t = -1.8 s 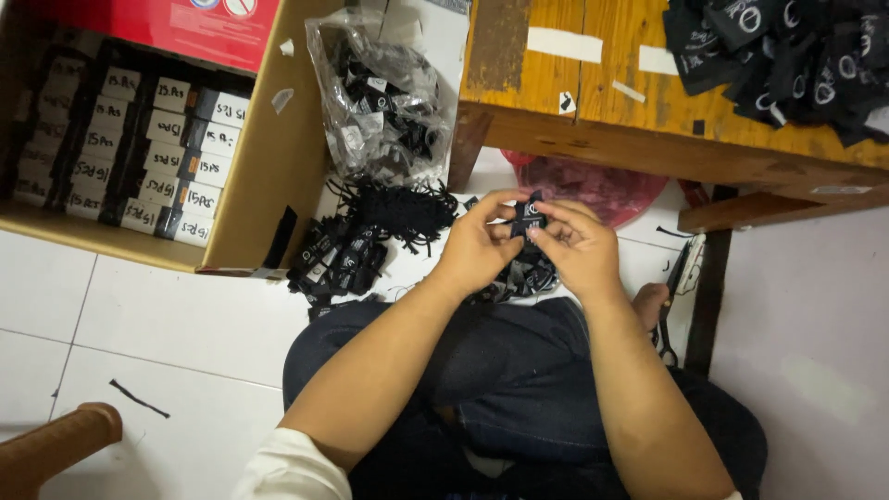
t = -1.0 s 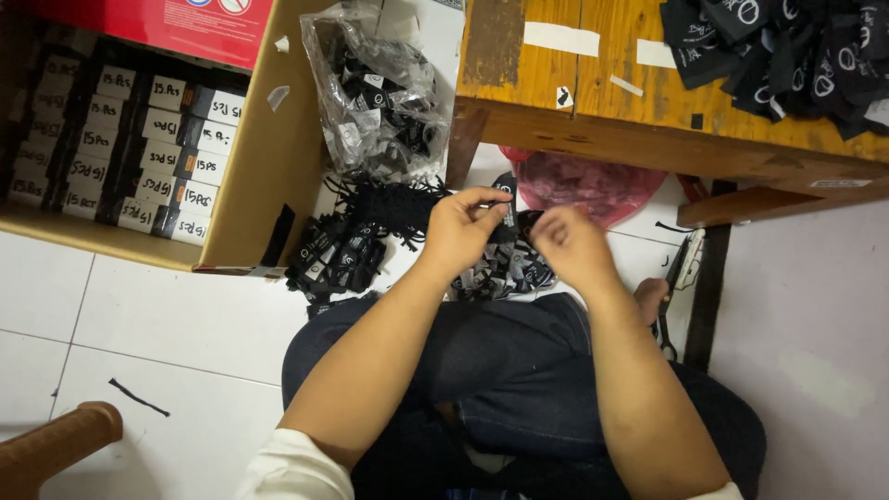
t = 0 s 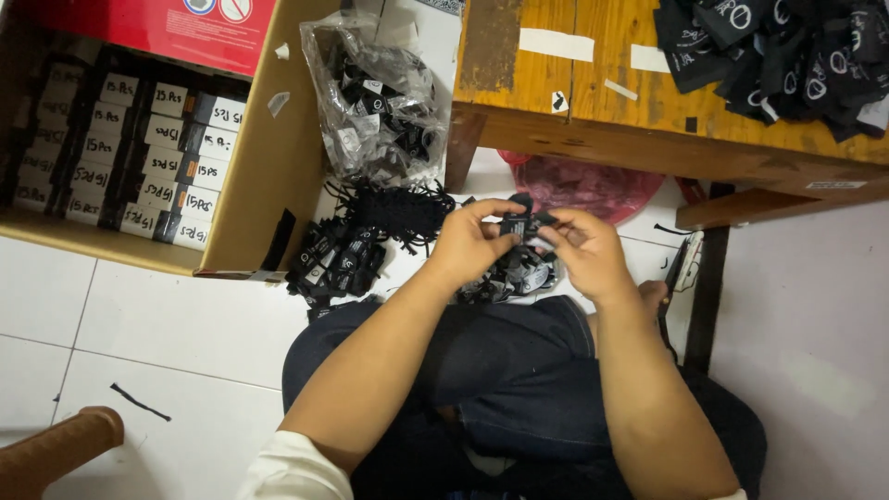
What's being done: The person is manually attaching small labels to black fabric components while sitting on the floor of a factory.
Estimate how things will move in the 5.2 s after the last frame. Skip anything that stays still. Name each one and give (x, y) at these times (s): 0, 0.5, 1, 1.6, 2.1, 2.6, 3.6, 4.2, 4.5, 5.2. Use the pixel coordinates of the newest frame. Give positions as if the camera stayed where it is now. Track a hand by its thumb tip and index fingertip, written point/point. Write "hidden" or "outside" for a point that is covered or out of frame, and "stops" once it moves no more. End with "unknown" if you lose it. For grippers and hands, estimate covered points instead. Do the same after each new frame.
stack of black and white fabric labels: (514, 221) (518, 228) (517, 230) (488, 200) (489, 202) (505, 220) (524, 222) (530, 228) (531, 230) (517, 239)
small black fabric label: hidden hidden hidden (514, 266) (541, 220) (535, 223) (533, 220) hidden hidden hidden
left hand: (511, 242)/(517, 213) (516, 250)/(522, 226) (511, 243)/(516, 226) (486, 215)/(493, 200) (488, 222)/(494, 207) (504, 239)/(514, 227) (512, 243)/(522, 217) (515, 234)/(514, 227) (523, 249)/(520, 229) (508, 250)/(518, 231)
right hand: (539, 234)/(543, 215) (534, 238)/(539, 220) (518, 259)/(528, 221) (505, 273)/(508, 266) (546, 228)/(550, 220) (537, 239)/(553, 214) (531, 237)/(553, 200) (524, 247)/(557, 183) (523, 245)/(543, 198) (527, 245)/(528, 227)

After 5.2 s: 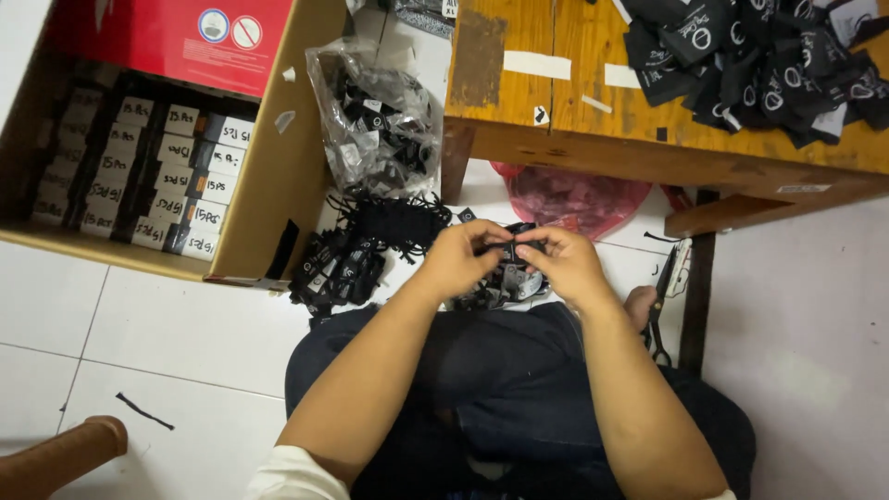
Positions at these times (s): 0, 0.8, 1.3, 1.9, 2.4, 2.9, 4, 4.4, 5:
stack of black and white fabric labels: (510, 247) (507, 250) (509, 262) (502, 255) (506, 252) (507, 248) (485, 229) (494, 241) (503, 252)
left hand: (501, 257)/(511, 240) (494, 253)/(503, 238) (496, 262)/(503, 250) (490, 254)/(497, 242) (495, 254)/(498, 241) (499, 253)/(504, 238) (506, 233)/(499, 230) (490, 240)/(497, 227) (492, 251)/(502, 242)
right hand: (520, 253)/(521, 236) (518, 251)/(515, 237) (506, 282)/(514, 269) (512, 270)/(517, 262) (513, 266)/(519, 259) (516, 259)/(521, 214) (504, 249)/(500, 246) (507, 252)/(503, 247) (500, 267)/(513, 258)

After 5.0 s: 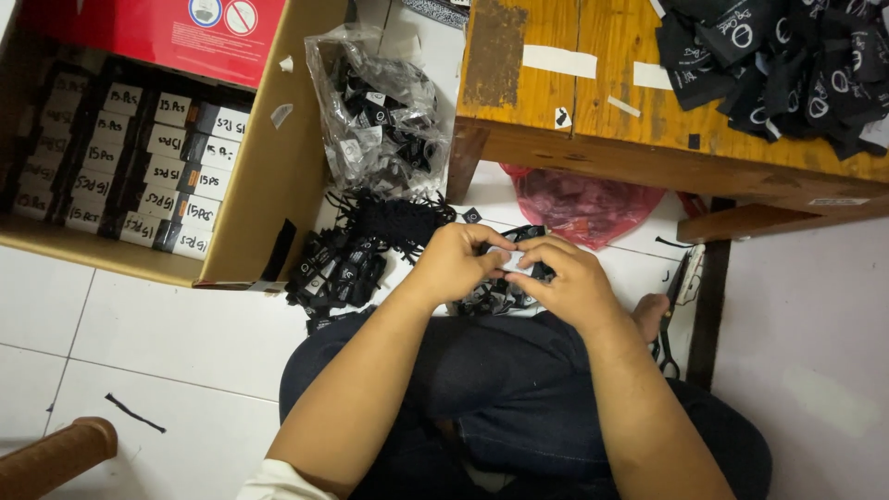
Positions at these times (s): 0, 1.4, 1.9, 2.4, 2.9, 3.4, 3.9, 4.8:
stack of black and white fabric labels: (514, 260) (518, 249) (504, 232) (492, 237) (487, 227) (507, 240) stops
left hand: (502, 258)/(512, 248) (503, 250)/(507, 232) (506, 225)/(506, 204) (492, 234)/(510, 221) (490, 229)/(508, 229) (504, 239)/(518, 251) (507, 245)/(507, 198) (510, 253)/(516, 210)
right hand: (511, 276)/(524, 267) (535, 255)/(540, 239) (526, 246)/(531, 238) (510, 255)/(518, 248) (503, 261)/(521, 244) (513, 277)/(513, 204) (497, 289)/(502, 268) (497, 290)/(506, 272)

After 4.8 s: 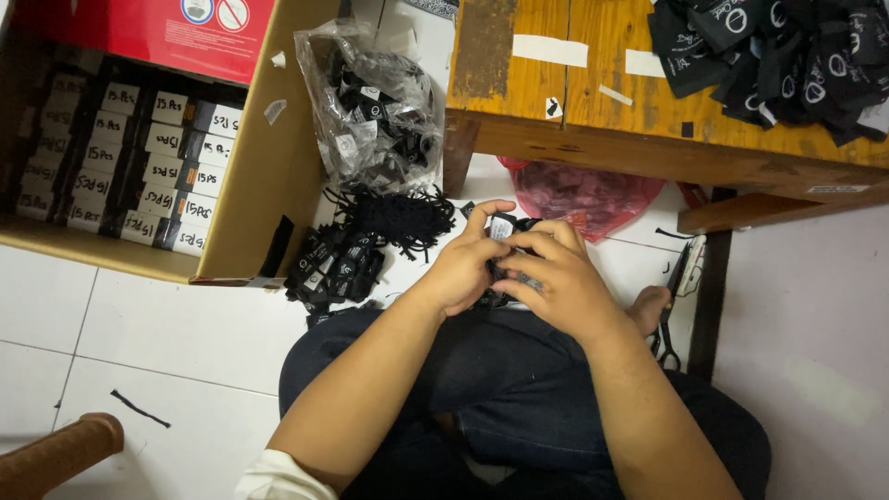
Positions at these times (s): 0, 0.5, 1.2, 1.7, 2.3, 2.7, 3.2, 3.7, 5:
stack of black and white fabric labels: (501, 235) (501, 238) (496, 240) (495, 235) (519, 249) (524, 251) (520, 249) (522, 250) (518, 258)
left hand: (505, 249)/(511, 205) (495, 216)/(510, 196) (493, 220)/(495, 188) (493, 241)/(480, 191) (511, 266)/(527, 244) (508, 251)/(520, 234) (503, 252)/(512, 234) (503, 249)/(513, 231) (499, 255)/(506, 242)
right hand: (493, 286)/(501, 267) (488, 288)/(492, 256) (493, 282)/(491, 262) (490, 284)/(496, 261) (541, 251)/(541, 232) (539, 253)/(537, 228) (539, 252)/(535, 238) (536, 251)/(534, 236) (513, 271)/(517, 255)

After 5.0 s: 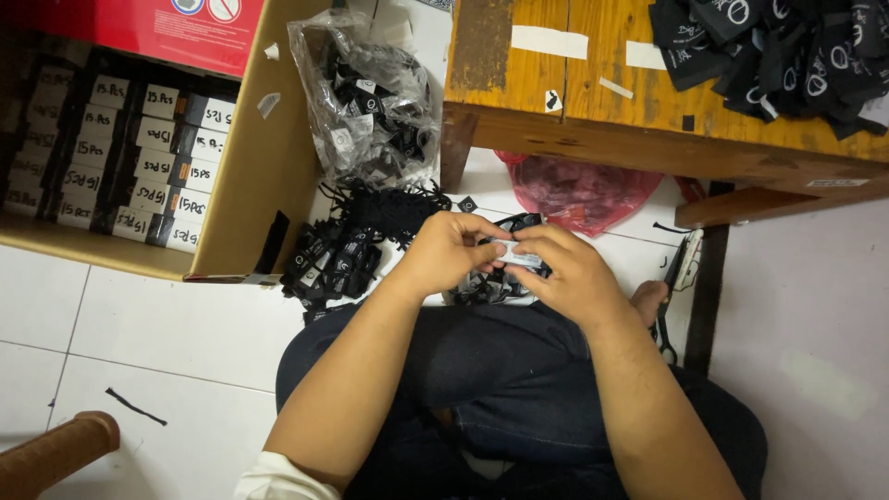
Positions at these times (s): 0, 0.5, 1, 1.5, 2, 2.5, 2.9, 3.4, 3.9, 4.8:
stack of black and white fabric labels: (517, 254) (511, 252) (515, 258) (507, 254) (528, 219) (517, 221) (516, 219) (514, 226) (522, 219) (529, 250)
short black cord: hidden hidden hidden hidden hidden hidden (416, 198) (493, 240) hidden hidden
left hand: (498, 251)/(505, 238) (497, 250)/(500, 236) (500, 256)/(504, 249) (486, 243)/(499, 232) (426, 226)/(429, 214) (406, 216)/(411, 212) (425, 192)/(423, 187) (498, 219)/(498, 217) (518, 238)/(518, 230) (525, 247)/(515, 248)
right hand: (512, 266)/(516, 251) (514, 262)/(520, 259) (512, 267)/(509, 242) (521, 262)/(513, 257) (533, 230)/(531, 228) (522, 235)/(522, 229) (526, 233)/(524, 227) (516, 239)/(516, 235) (530, 234)/(530, 227) (549, 251)/(557, 192)

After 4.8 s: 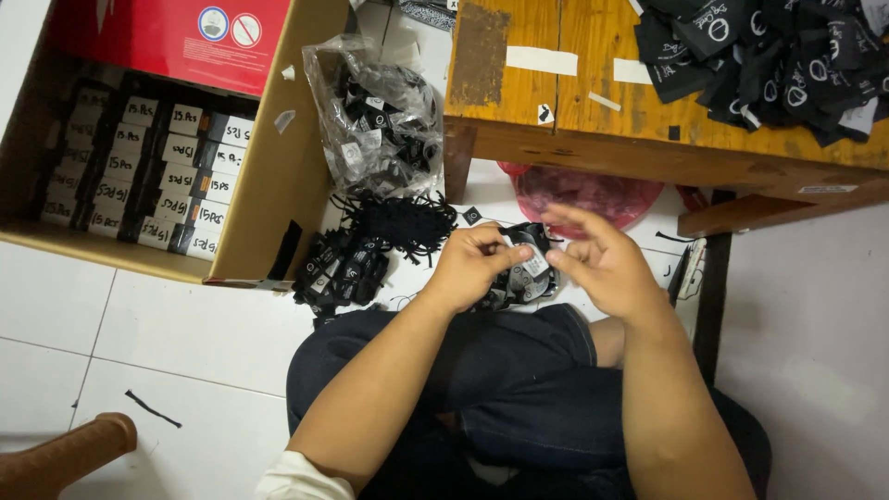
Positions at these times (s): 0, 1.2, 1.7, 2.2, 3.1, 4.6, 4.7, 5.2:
stack of black and white fabric labels: (529, 257) (522, 250) (521, 234) (526, 236) (534, 258) (564, 265) (563, 265) (542, 239)
short black cord: hidden hidden hidden hidden hidden (542, 282) (546, 284) (528, 259)
left hand: (526, 254)/(516, 255) (521, 244)/(511, 250) (521, 230)/(515, 232) (530, 240)/(526, 237) (534, 274)/(534, 248) (547, 288)/(554, 265) (548, 287)/(558, 271) (523, 263)/(535, 241)
right hand: (548, 257)/(555, 202) (534, 255)/(531, 251) (548, 227)/(542, 235) (535, 242)/(561, 228) (545, 258)/(546, 246) (567, 259)/(569, 218) (566, 257)/(569, 219) (558, 258)/(563, 211)

